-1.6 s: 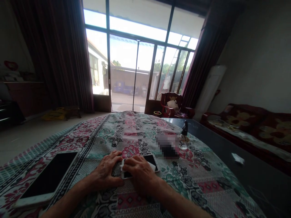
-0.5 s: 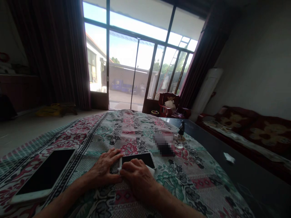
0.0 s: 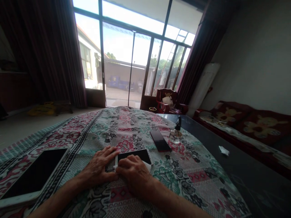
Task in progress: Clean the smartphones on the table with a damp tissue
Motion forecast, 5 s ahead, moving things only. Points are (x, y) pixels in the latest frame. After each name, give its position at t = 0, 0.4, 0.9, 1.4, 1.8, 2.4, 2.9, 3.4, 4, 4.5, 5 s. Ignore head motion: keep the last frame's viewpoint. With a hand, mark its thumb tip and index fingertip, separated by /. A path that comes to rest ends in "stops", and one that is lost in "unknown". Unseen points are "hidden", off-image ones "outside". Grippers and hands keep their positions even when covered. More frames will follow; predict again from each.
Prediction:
white damp tissue: (145, 167) (134, 163) (147, 158) (149, 169) (144, 161) (130, 155) (152, 161) (156, 166) (163, 162) (142, 166) (144, 157)
right hand: (119, 177)/(118, 175) (139, 169)/(132, 167) (155, 164)/(144, 160) (123, 180)/(120, 176) (150, 162)/(142, 166) (130, 162)/(127, 157) (134, 160)/(131, 159) (134, 165)/(133, 160) (143, 158)/(139, 156) (117, 173)/(115, 165) (148, 162)/(140, 158)

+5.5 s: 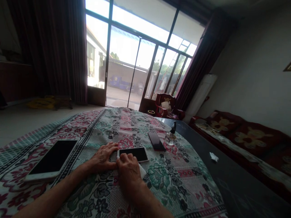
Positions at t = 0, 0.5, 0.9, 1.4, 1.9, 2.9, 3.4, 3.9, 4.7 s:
white damp tissue: (141, 171) (144, 158) (147, 175) (162, 163) (134, 165) (138, 168) (134, 150) (143, 156) (147, 167)
right hand: (117, 167)/(117, 165) (147, 162)/(141, 159) (125, 169)/(122, 165) (147, 154)/(142, 155) (115, 158)/(115, 153) (118, 159)/(117, 155) (135, 152)/(130, 150) (148, 160)/(140, 155) (127, 164)/(121, 165)

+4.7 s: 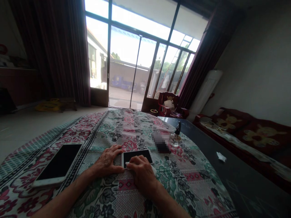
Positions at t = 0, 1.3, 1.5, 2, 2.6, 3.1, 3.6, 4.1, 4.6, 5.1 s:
white damp tissue: (152, 171) (142, 159) (150, 156) (144, 156) (143, 152) (149, 166) (142, 151) (135, 153) (148, 172) (144, 151)
left hand: (121, 169)/(123, 152) (121, 172)/(123, 152) (122, 171)/(125, 151) (123, 170)/(125, 151) (120, 172)/(125, 151) (121, 170)/(123, 152) (120, 173)/(123, 153) (120, 171)/(124, 152) (115, 167)/(123, 153) (116, 166)/(123, 153)
right hand: (132, 168)/(126, 169) (150, 160)/(141, 160) (157, 159)/(148, 155) (148, 161)/(141, 157) (148, 156)/(140, 152) (131, 160)/(126, 156) (147, 154)/(139, 151) (139, 158)/(132, 154) (128, 170)/(122, 173) (147, 153)/(142, 151)

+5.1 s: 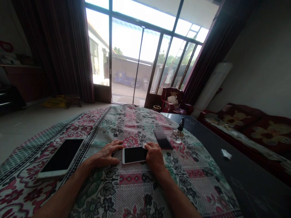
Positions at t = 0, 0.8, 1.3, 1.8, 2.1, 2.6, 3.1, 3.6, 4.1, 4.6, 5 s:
small white smartphone with pink back: (137, 155) (138, 155) (137, 155) (137, 155) (135, 155) (132, 156) (130, 154) (130, 150) (127, 151) (130, 150) (132, 154)
white damp tissue: (145, 147) (146, 161) (134, 158) (144, 158) (155, 154) (150, 152) (152, 149) (152, 144) (147, 153) (148, 154) (150, 153)
left hand: (117, 161)/(124, 149) (116, 161)/(123, 149) (116, 161)/(124, 149) (125, 166)/(127, 146) (119, 164)/(124, 148) (130, 165)/(135, 147) (128, 162)/(131, 147) (125, 156)/(132, 145) (126, 157)/(131, 144) (129, 156)/(133, 143) (133, 152)/(137, 146)
right hand: (149, 149)/(143, 147) (127, 159)/(120, 157) (141, 163)/(131, 161) (150, 158)/(143, 159) (161, 153)/(154, 153) (156, 155)/(149, 152) (157, 153)/(150, 149) (155, 146)/(151, 141) (148, 149)/(142, 144) (150, 146)/(146, 142) (153, 143)/(152, 139)

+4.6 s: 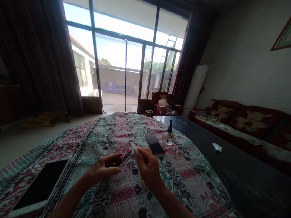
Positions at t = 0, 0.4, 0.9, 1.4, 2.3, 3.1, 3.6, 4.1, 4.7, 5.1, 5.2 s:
small white smartphone with pink back: (120, 162) (122, 166) (121, 167) (122, 171) (123, 172) (118, 160) (121, 168) (121, 172) (120, 173) (118, 169) (116, 166)
white damp tissue: (137, 163) (139, 161) (133, 167) (138, 166) (142, 168) (134, 182) (144, 172) (145, 175) (143, 178) (143, 173) (143, 173)
left hand: (119, 168)/(123, 154) (122, 164)/(127, 156) (122, 164)/(128, 155) (124, 166)/(129, 155) (124, 165)/(130, 153) (121, 155)/(118, 146) (121, 174)/(122, 152) (112, 165)/(117, 160) (117, 188)/(119, 157) (116, 178)/(116, 155) (117, 172)/(112, 152)
right hand: (138, 154)/(134, 150) (141, 151)/(140, 147) (135, 156)/(131, 152) (139, 154)/(134, 150) (141, 154)/(136, 150) (132, 165)/(125, 164) (144, 158)/(138, 155) (144, 161)/(138, 158) (142, 162)/(135, 160) (144, 159)/(137, 157) (144, 159)/(137, 157)

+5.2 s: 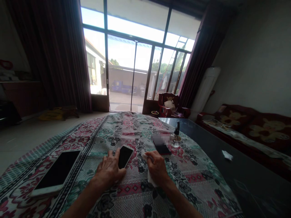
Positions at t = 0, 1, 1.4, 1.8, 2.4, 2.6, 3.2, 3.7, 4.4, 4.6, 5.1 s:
small white smartphone with pink back: (123, 162) (118, 165) (117, 168) (122, 160) (119, 159) (122, 160) (123, 161) (121, 159) (121, 160) (124, 164) (119, 159)
white damp tissue: (149, 171) (149, 173) (149, 174) (146, 169) (139, 178) (142, 173) (142, 174) (138, 183) (139, 183) (143, 174) (140, 190)
left hand: (124, 168)/(120, 149) (123, 180)/(136, 157) (124, 180)/(133, 159) (122, 168)/(130, 150) (123, 165)/(130, 148) (124, 169)/(132, 151) (125, 170)/(132, 151) (124, 166)/(130, 148) (124, 168)/(130, 150) (126, 174)/(134, 154) (122, 167)/(126, 149)
right hand: (150, 158)/(144, 155) (150, 159)/(144, 155) (147, 159)/(142, 157) (146, 155)/(142, 154) (137, 160)/(132, 156) (141, 156)/(136, 153) (142, 157)/(136, 155) (139, 164)/(131, 159) (139, 162)/(132, 159) (143, 157)/(138, 155) (135, 175)/(128, 174)

